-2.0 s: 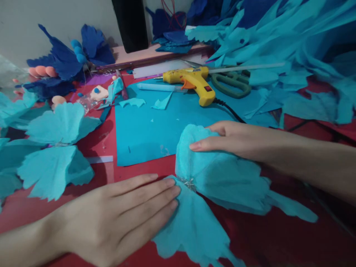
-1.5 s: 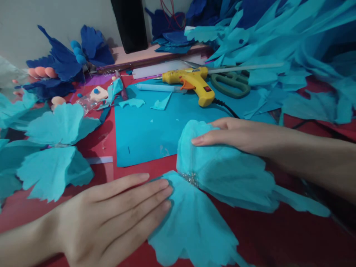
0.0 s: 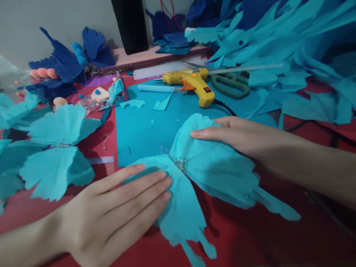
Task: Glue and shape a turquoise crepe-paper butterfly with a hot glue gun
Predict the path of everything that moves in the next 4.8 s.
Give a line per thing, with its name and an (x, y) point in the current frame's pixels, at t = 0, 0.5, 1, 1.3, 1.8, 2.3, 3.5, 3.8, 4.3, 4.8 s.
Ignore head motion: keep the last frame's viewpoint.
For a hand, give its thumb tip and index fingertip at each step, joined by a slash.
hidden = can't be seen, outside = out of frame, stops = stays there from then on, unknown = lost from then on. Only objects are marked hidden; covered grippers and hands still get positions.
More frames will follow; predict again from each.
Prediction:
turquoise crepe-paper butterfly: (182, 166) (183, 166) (182, 166) (182, 166) (176, 156) (173, 159) (173, 161) (173, 161) (173, 163) (172, 165)
left hand: (132, 209)/(168, 199) (134, 208)/(169, 199) (135, 209)/(170, 197) (134, 207)/(169, 196) (140, 199)/(165, 186) (145, 205)/(162, 183) (145, 209)/(166, 189) (145, 207)/(167, 187) (148, 209)/(168, 189) (149, 207)/(166, 191)

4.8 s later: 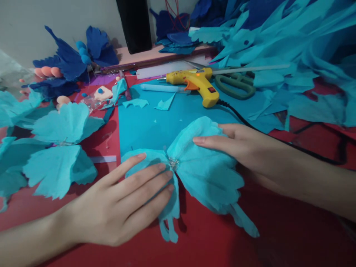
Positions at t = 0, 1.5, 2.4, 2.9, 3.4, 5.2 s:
turquoise crepe-paper butterfly: (176, 165) (176, 164) (177, 158) (178, 153) (178, 155) (175, 164)
left hand: (153, 207)/(169, 191) (153, 203)/(163, 192) (148, 205)/(160, 197) unknown
right hand: (190, 146)/(213, 153) (191, 147)/(214, 152) (192, 143)/(220, 149) (194, 138)/(224, 149) (194, 140)/(224, 152) unknown

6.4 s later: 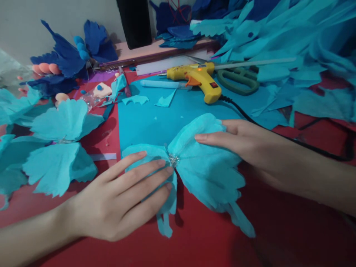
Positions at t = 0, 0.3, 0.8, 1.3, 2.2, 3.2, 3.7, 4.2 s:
turquoise crepe-paper butterfly: (176, 161) (179, 158) (186, 155) (187, 158) (185, 167) (196, 174) (190, 172) (190, 172)
left hand: (152, 202)/(167, 188) (152, 200)/(166, 189) (146, 185)/(162, 177) (146, 194)/(165, 180) (143, 205)/(169, 193) (138, 200)/(168, 194) (140, 201)/(169, 193) (148, 208)/(170, 191)
right hand: (192, 144)/(214, 149) (195, 141)/(223, 147) (192, 130)/(212, 133) (195, 136)/(215, 138) (191, 145)/(208, 147) (191, 142)/(205, 141) unknown

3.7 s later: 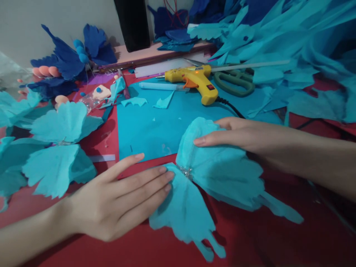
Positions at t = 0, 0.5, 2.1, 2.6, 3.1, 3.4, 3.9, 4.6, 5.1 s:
turquoise crepe-paper butterfly: (187, 173) (188, 173) (178, 162) (177, 165) (177, 166) (177, 166) (177, 167) (177, 167) (186, 145)
left hand: (138, 201)/(167, 194) (146, 208)/(168, 192) (162, 161)/(164, 167) (165, 163)/(165, 167) (166, 166)/(164, 168) (165, 168)/(165, 170) (165, 169)/(164, 170) (170, 171)/(167, 169) (170, 152)/(165, 152)

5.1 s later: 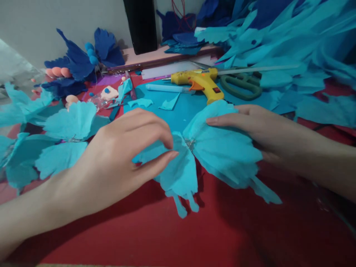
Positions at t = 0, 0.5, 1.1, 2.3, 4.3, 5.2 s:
turquoise crepe-paper butterfly: (191, 145) (192, 141) (186, 144) (185, 151) (190, 153) (195, 154)
left hand: (177, 151)/(171, 152) (164, 182)/(172, 170) (156, 184)/(174, 173) (162, 184)/(177, 170) (154, 189)/(174, 174) (149, 189)/(175, 179)
right hand: (200, 122)/(217, 131) (202, 121)/(230, 131) (197, 125)/(227, 137) (194, 128)/(220, 140) (198, 128)/(213, 131) (200, 126)/(224, 129)

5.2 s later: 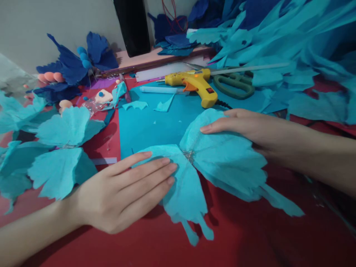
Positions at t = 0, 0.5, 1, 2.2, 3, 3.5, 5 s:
turquoise crepe-paper butterfly: (190, 156) (197, 167) (196, 170) (169, 163) (169, 157) (166, 135) (163, 177)
left hand: (145, 195)/(172, 183) (147, 196)/(171, 186) (146, 197)/(173, 190) (121, 180)/(152, 162) (128, 172)/(165, 166) (126, 164)/(149, 138) (163, 170)/(162, 183)
right hand: (195, 128)/(219, 130) (195, 140)/(207, 132) (195, 142)/(203, 133) (204, 137)/(197, 118) (195, 143)/(194, 127) (206, 116)/(214, 123) (185, 158)/(196, 174)

